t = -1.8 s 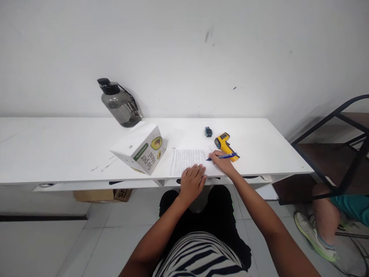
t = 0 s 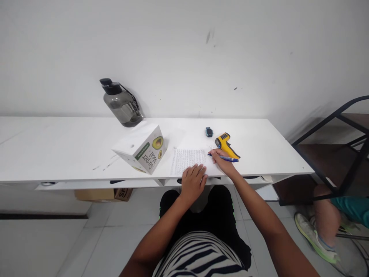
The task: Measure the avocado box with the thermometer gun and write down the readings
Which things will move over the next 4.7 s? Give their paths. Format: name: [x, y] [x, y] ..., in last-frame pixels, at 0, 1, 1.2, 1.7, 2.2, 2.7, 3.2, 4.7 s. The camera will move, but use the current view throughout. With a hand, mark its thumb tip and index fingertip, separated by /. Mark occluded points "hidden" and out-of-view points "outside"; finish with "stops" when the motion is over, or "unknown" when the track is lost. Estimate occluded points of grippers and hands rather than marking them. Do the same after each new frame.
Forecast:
blue pen: [223, 158] [196, 158] [190, 159] [166, 161] [182, 155] stops
left hand: [205, 175]/[207, 168] [206, 176]/[207, 168] [207, 176]/[206, 168] [203, 189]/[204, 179] [146, 165]/[103, 160] [153, 163]/[128, 155] stops

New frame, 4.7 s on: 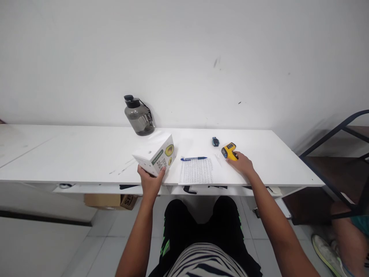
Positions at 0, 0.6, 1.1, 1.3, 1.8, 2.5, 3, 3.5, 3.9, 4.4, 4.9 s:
white avocado Super Meal box: [155, 155] [155, 155] [169, 173] [174, 176] [177, 178] [173, 178] [148, 159] stops
yellow thermometer gun: [230, 152] [233, 151] [204, 180] [205, 183] [208, 189] [206, 190] [220, 172] [219, 171] [219, 170] [216, 171] [227, 160]
left hand: [165, 168]/[143, 161] [164, 168]/[144, 161] [168, 183]/[151, 169] [172, 189]/[153, 172] [175, 194]/[156, 175] [175, 194]/[155, 176] [160, 171]/[134, 168] stops
right hand: [228, 159]/[233, 153] [231, 158]/[231, 153] [208, 192]/[203, 183] [208, 197]/[204, 187] [211, 203]/[208, 194] [208, 203]/[207, 195] [213, 182]/[215, 174] [210, 181]/[213, 174] [211, 180]/[214, 173] [209, 180]/[213, 173] [223, 171]/[227, 158]

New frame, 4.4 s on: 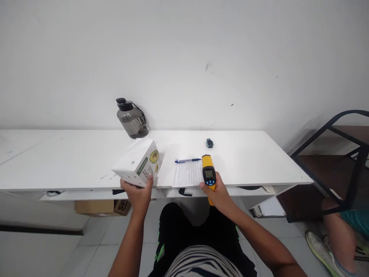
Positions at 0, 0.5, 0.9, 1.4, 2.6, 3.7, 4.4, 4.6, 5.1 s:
white avocado Super Meal box: [138, 163] [138, 163] [140, 157] stops
yellow thermometer gun: [209, 172] [219, 161] [229, 156] [227, 157] [229, 159] stops
blue pen: [188, 160] [188, 160] [188, 160] [188, 160] [210, 157] stops
left hand: [153, 176]/[125, 174] [153, 177]/[124, 174] [153, 171]/[125, 168] [153, 170]/[125, 168] [214, 189]/[217, 179] stops
right hand: [202, 182]/[206, 175] [215, 172]/[220, 159] [229, 165]/[234, 157] [223, 164]/[223, 157] [206, 161]/[209, 168] stops

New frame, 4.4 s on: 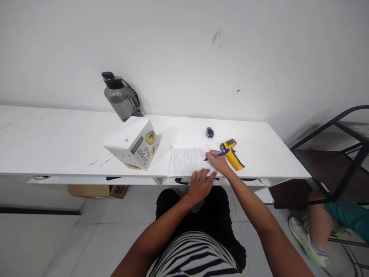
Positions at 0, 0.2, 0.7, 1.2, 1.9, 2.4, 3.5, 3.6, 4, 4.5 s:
right hand: [207, 153]/[209, 160] [207, 153]/[209, 159] [207, 153]/[210, 159] [207, 153]/[210, 160] [208, 148]/[207, 154] [209, 147]/[206, 153] stops

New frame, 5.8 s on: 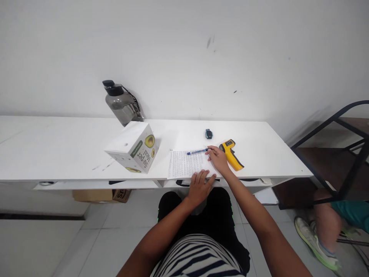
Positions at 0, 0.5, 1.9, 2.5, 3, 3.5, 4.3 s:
blue pen: [198, 152] [198, 152] [201, 145] stops
left hand: [210, 182]/[215, 175] [210, 182]/[215, 175] [210, 185]/[214, 175] [204, 180]/[211, 173] [204, 178]/[209, 176] [205, 179]/[210, 175] [196, 178]/[198, 175]
right hand: [208, 149]/[207, 147] [208, 150]/[207, 147] [222, 154]/[228, 145] [225, 157]/[231, 143] [225, 157]/[230, 145] [225, 158]/[229, 148] [225, 158]/[233, 151]

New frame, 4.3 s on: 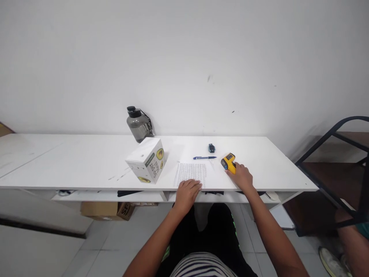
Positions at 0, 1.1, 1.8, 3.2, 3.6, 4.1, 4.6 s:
white avocado Super Meal box: [146, 161] [145, 157] [180, 190] [184, 197] [147, 172] [134, 162] [133, 162]
yellow thermometer gun: [229, 163] [230, 162] [214, 201] [212, 215] [224, 187] [241, 162] [237, 159]
left hand: [200, 188]/[202, 185] [156, 168]/[138, 167] [173, 196]/[164, 183] [177, 209]/[166, 190] [151, 182]/[134, 178] [146, 175]/[121, 173] [147, 175]/[121, 172]
right hand: [227, 169]/[235, 163] [229, 167]/[235, 163] [216, 219]/[210, 202] [216, 236]/[209, 215] [220, 200]/[222, 188] [232, 168]/[237, 164] [230, 166]/[235, 161]

